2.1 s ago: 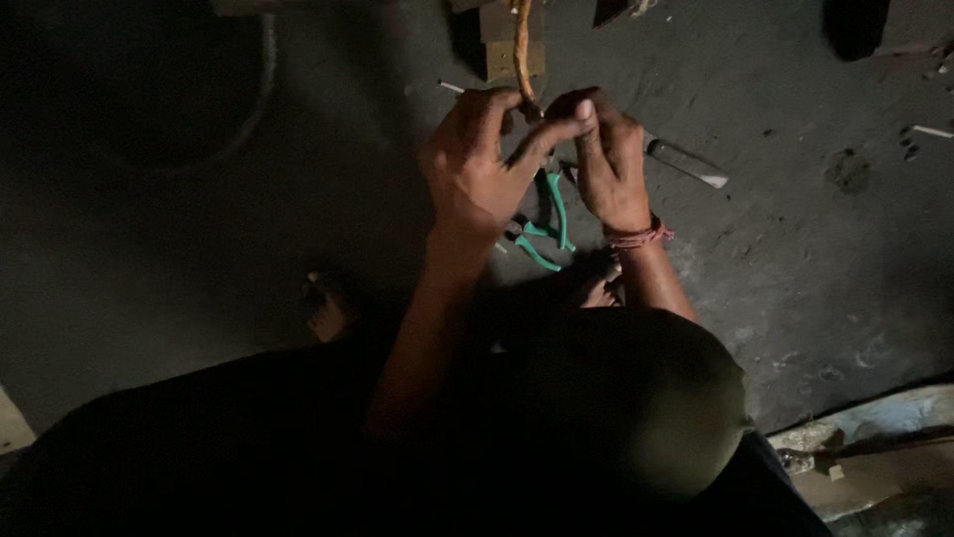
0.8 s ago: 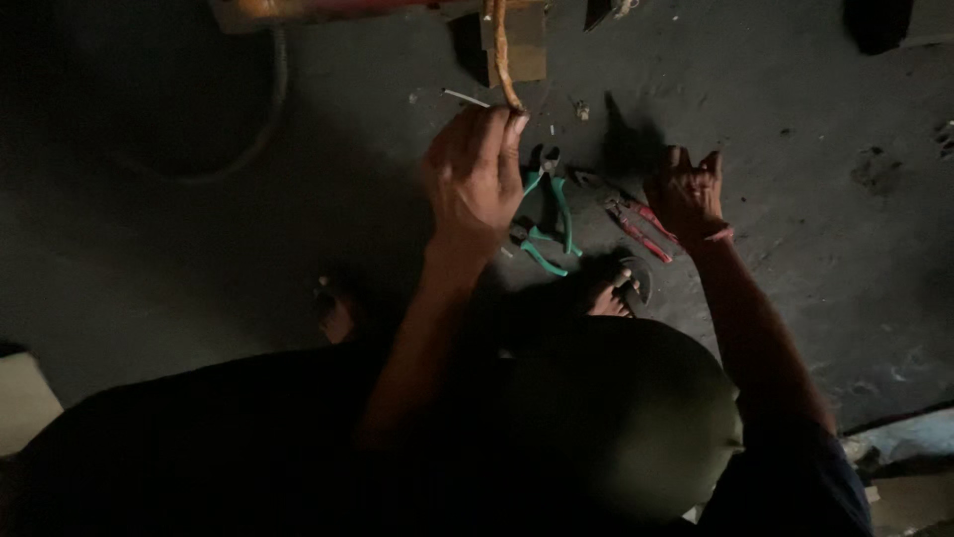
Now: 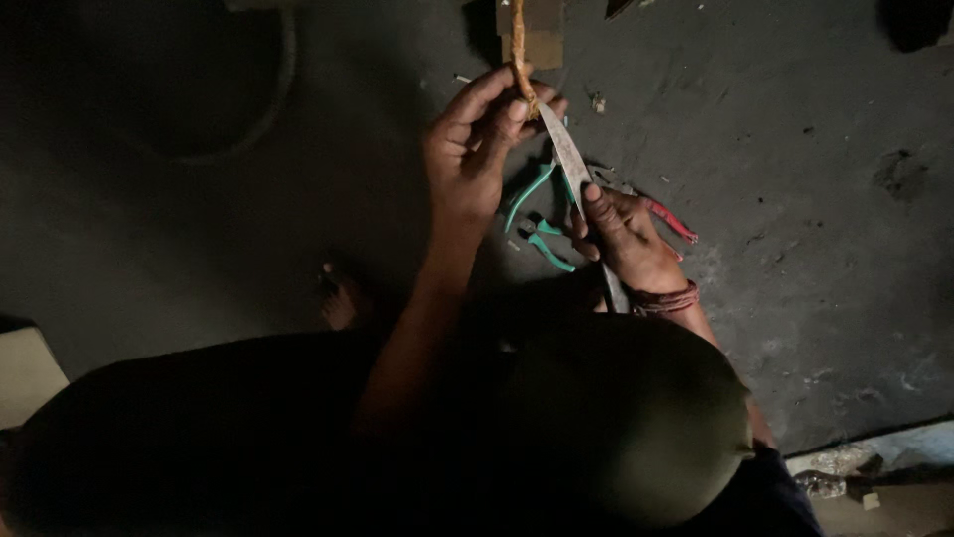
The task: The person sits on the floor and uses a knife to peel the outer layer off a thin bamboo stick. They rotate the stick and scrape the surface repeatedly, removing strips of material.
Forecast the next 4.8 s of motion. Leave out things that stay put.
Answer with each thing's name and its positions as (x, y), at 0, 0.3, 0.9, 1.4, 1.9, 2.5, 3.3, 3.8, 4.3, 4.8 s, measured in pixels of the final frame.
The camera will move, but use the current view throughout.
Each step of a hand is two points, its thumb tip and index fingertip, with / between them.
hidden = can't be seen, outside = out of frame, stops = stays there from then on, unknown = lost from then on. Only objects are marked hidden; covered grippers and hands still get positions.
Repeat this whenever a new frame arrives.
metal knife: (583, 191) (579, 191) (594, 166) (589, 176) (594, 168) (568, 160) (562, 194) (571, 228) (581, 151) (564, 188)
thin tan stick: (519, 57) (515, 53) (520, 44) (519, 32) (528, 38) (524, 48) (525, 40) (522, 30) (512, 43) (510, 42)
left hand: (520, 106)/(523, 67) (526, 108)/(524, 68) (528, 108)/(542, 84) (513, 98)/(543, 84) (521, 107)/(563, 89) (538, 104)/(564, 84) (548, 118)/(555, 119) (573, 96)/(559, 90) (526, 110)/(566, 89) (524, 102)/(537, 99)
right hand: (595, 192)/(581, 235) (587, 190)/(583, 237) (575, 177)/(604, 198) (608, 138)/(575, 179) (595, 189)/(626, 208) (558, 173)/(580, 174) (522, 191)/(545, 210) (579, 156)/(558, 196) (562, 157)/(588, 169) (577, 155)/(545, 199)

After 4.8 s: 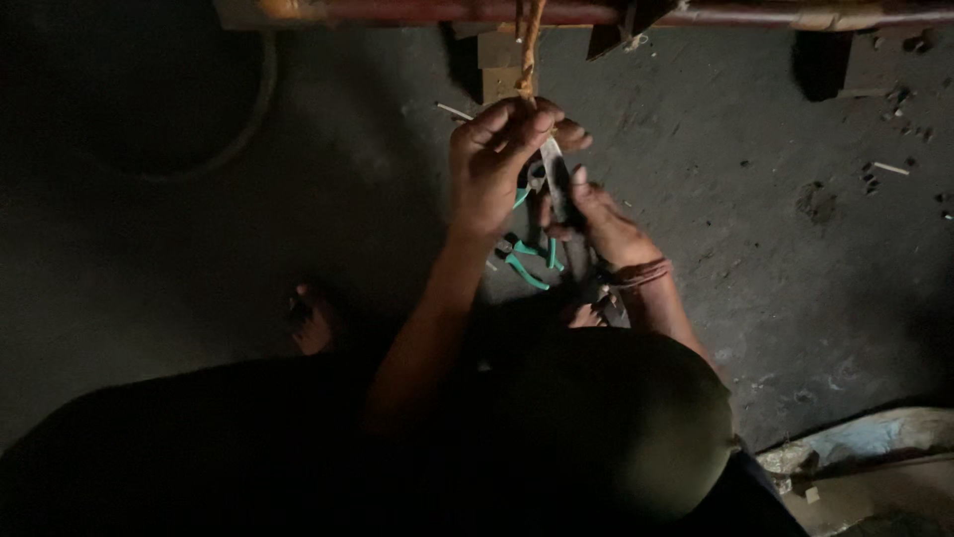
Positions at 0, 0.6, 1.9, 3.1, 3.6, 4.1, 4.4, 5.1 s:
metal knife: (563, 201) (606, 178) (624, 182) stops
thin tan stick: (528, 66) (530, 65) (545, 55) (546, 51) (548, 62) (584, 75) (585, 77) (594, 71)
left hand: (538, 120)/(549, 119) (527, 116)/(561, 114) (557, 90)/(551, 87) (566, 105)/(550, 88) (526, 78)/(555, 77) (577, 88)/(577, 94) (575, 85)/(573, 90) (580, 93)/(588, 97)
right hand: (576, 171)/(541, 212) (567, 170)/(591, 175) (636, 105)/(722, 70) outside outside (640, 205)/(650, 184) (638, 205)/(657, 179) (632, 201)/(652, 174)

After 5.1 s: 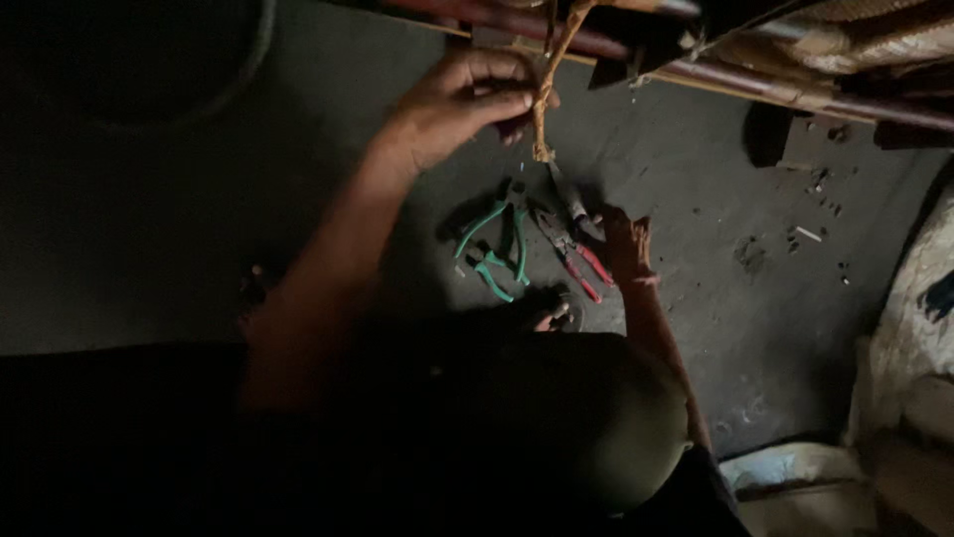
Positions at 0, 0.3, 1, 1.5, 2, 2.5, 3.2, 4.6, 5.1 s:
thin tan stick: (544, 87) (544, 84) (540, 71) (548, 74) (546, 76) (543, 65) (537, 74) stops
left hand: (529, 104)/(536, 109) (527, 87)/(525, 97) (523, 99)/(535, 99) (530, 103)/(538, 109) (540, 96)/(543, 109) (547, 110)/(550, 114) (534, 107)/(543, 111) (525, 114)/(542, 122) (531, 117)/(525, 91)
right hand: (575, 229)/(596, 207) (561, 172)/(579, 160) (558, 37)/(563, 29) (564, 45)/(564, 24) (566, 38)/(571, 20) (586, 113)/(590, 115) outside/(587, 24) outside/(580, 14) outside/(582, 9)

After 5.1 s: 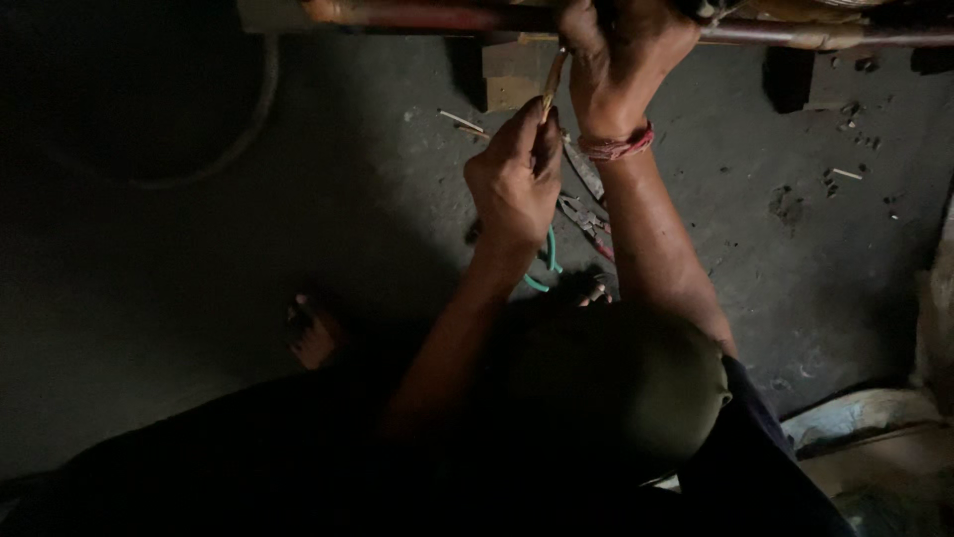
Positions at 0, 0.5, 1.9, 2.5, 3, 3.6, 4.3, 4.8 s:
thin tan stick: (553, 81) (554, 81) (523, 95) (477, 104) (490, 107) (490, 100) (503, 102) (500, 104)
left hand: (555, 122)/(545, 98) (540, 126)/(566, 124) (418, 218)/(408, 217) (467, 131)/(483, 116) (469, 120)/(490, 114) (489, 127)/(499, 118) (498, 143)/(482, 133) (502, 216)/(494, 206)
right hand: outside/(593, 7) outside/(593, 21) (522, 138)/(516, 127) (490, 174)/(480, 191) (475, 164)/(471, 168) (505, 159)/(489, 161) (501, 161)/(494, 167) (517, 159)/(510, 159)

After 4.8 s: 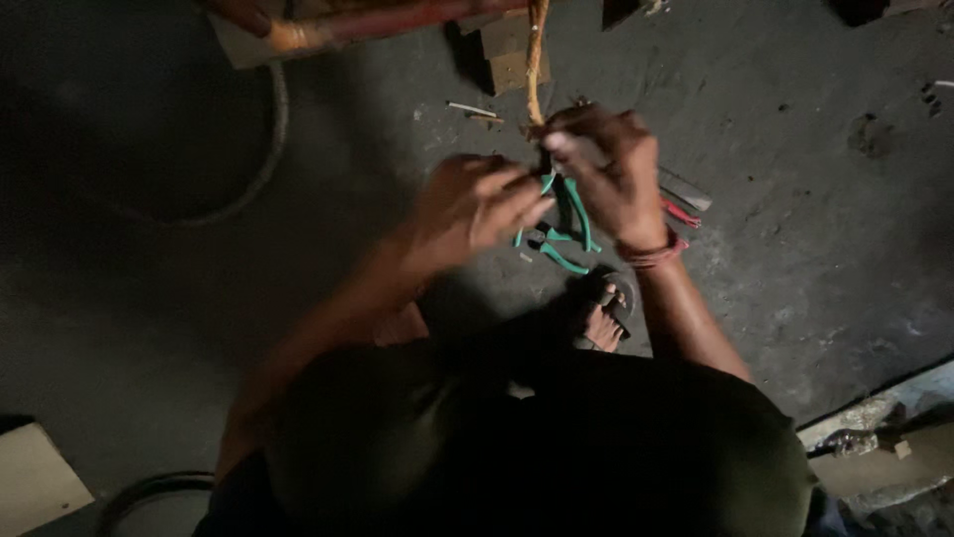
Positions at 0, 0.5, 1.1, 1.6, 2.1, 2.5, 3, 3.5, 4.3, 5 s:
metal knife: (674, 182) (674, 182) (674, 182) (674, 182) (674, 182) (674, 182) (674, 182) (674, 182) (605, 194) (590, 166)
thin tan stick: (534, 67) (542, 59) (548, 57) (545, 38) (542, 35) (547, 28) (532, 70) (508, 83) (535, 44) (541, 49)
left hand: (555, 194)/(545, 184) (541, 127)/(563, 115) (585, 269)/(583, 256) (552, 63)/(558, 45) (563, 73)/(547, 51) (531, 85)/(556, 74) (534, 83)/(523, 60) (508, 75)/(527, 53) (529, 81)/(546, 65) (533, 89)/(548, 63)
right hand: (562, 128)/(555, 128) (603, 91)/(585, 104) (557, 110)/(538, 116) (546, 129)/(552, 139) (541, 148)/(556, 154) (560, 57)/(555, 43) (587, 68)/(588, 59) (631, 183)/(642, 156) (565, 192)/(546, 229) (564, 166)/(549, 187)

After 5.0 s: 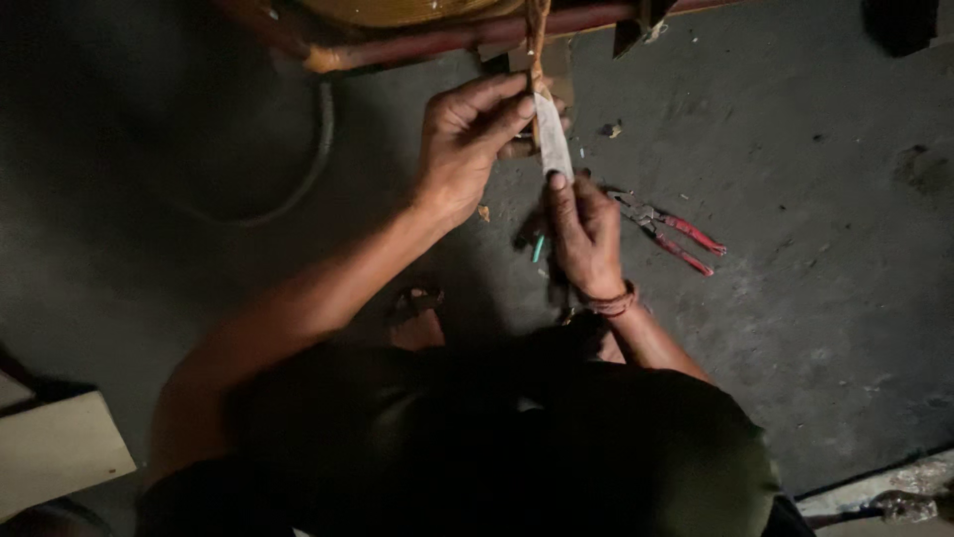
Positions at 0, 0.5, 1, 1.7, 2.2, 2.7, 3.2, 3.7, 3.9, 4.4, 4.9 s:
metal knife: (559, 176) (572, 166) (621, 197) (541, 211) stops
thin tan stick: (537, 67) (545, 57) (553, 59) (520, 65) (525, 43) (530, 61) (523, 41) (515, 54) (518, 52) (529, 47) (527, 25)
left hand: (528, 105)/(544, 81) (543, 105)/(553, 73) (554, 84)/(555, 73) (529, 73)/(548, 82) (527, 74)/(522, 45) (535, 61)/(550, 74) (526, 78)/(514, 29) (509, 61)/(521, 50) (514, 69)/(519, 38) (524, 35)/(557, 34) (527, 57)/(522, 26)
right hand: (561, 181)/(548, 201) (580, 139)/(561, 186) (641, 144)/(636, 177) (531, 62)/(531, 57) (532, 71)/(543, 76) (537, 52)/(532, 32) (521, 61)/(523, 50) (538, 32)/(530, 30) (537, 33)/(536, 25) (529, 29)/(527, 26) (525, 79)/(537, 68)

